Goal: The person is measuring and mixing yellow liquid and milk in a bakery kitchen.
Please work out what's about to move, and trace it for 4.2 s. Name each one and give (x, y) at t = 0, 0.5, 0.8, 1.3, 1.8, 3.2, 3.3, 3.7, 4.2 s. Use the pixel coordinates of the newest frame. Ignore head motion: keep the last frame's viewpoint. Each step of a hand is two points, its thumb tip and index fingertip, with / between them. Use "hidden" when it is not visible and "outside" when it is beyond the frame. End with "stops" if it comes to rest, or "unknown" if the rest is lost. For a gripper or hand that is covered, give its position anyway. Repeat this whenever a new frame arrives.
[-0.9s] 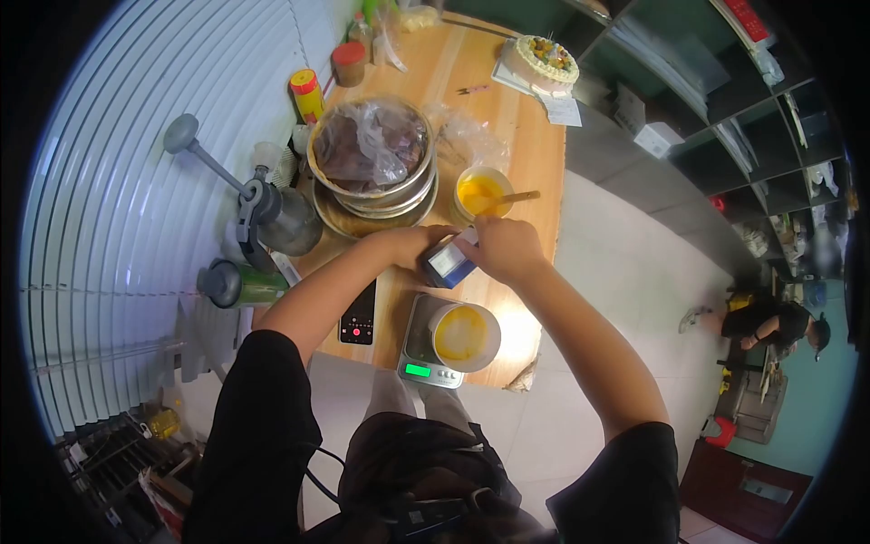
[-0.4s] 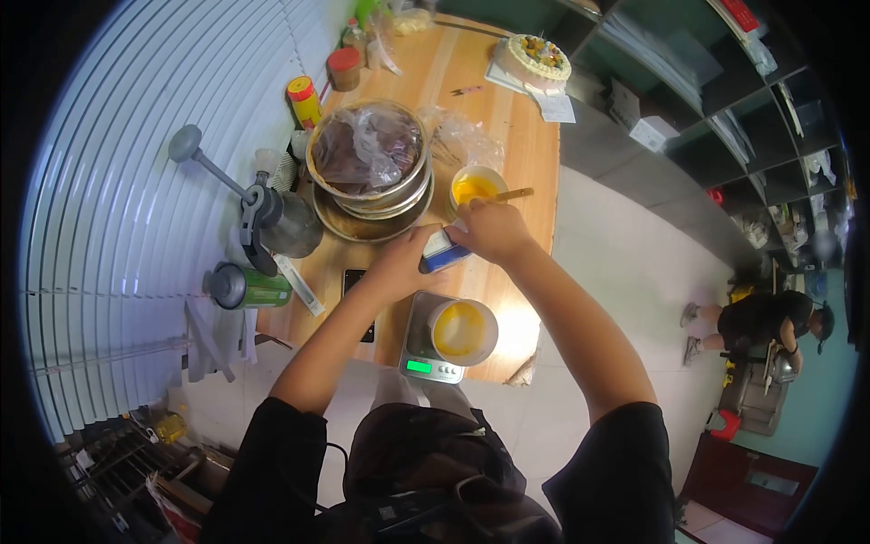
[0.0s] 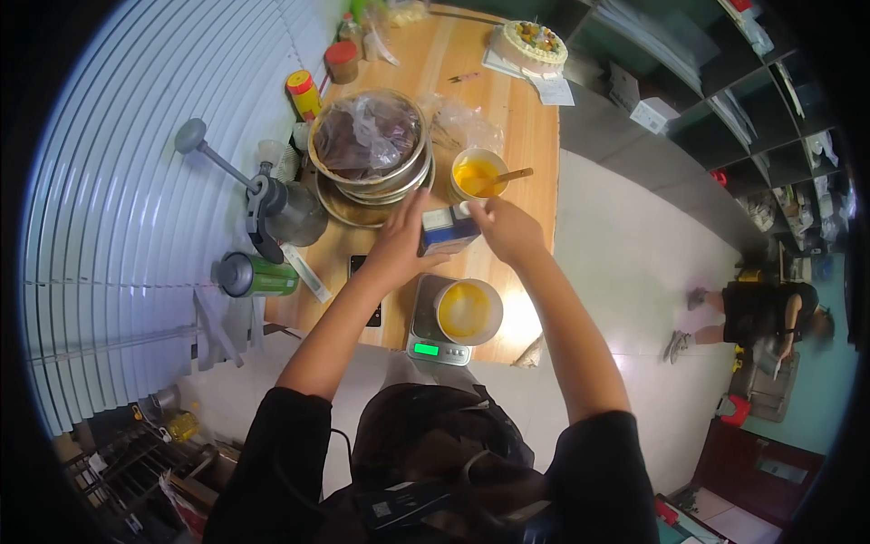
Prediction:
translucent plastic cup of yellow liquid and milk: (468, 311) (472, 311) (491, 317) (526, 316) (524, 312) (568, 357) (571, 360) (573, 363) (577, 369)
silver digital kitchen scale: (436, 324) (436, 324) (441, 319) (444, 318) (443, 319) (457, 312) stops
left hand: (438, 243)/(425, 194) (419, 323)/(408, 313) (417, 322)/(408, 311) (410, 353)/(415, 351) (407, 352)/(411, 342) (420, 341)/(411, 317) (432, 352)/(430, 325) (444, 369)/(454, 344) (375, 313)/(332, 289)
right hand: (472, 208)/(488, 216) (496, 328)/(496, 320) (512, 329)/(506, 327) (542, 333)/(532, 333) (538, 327)/(529, 330) (576, 382)/(567, 379) (577, 385)/(568, 381) stops

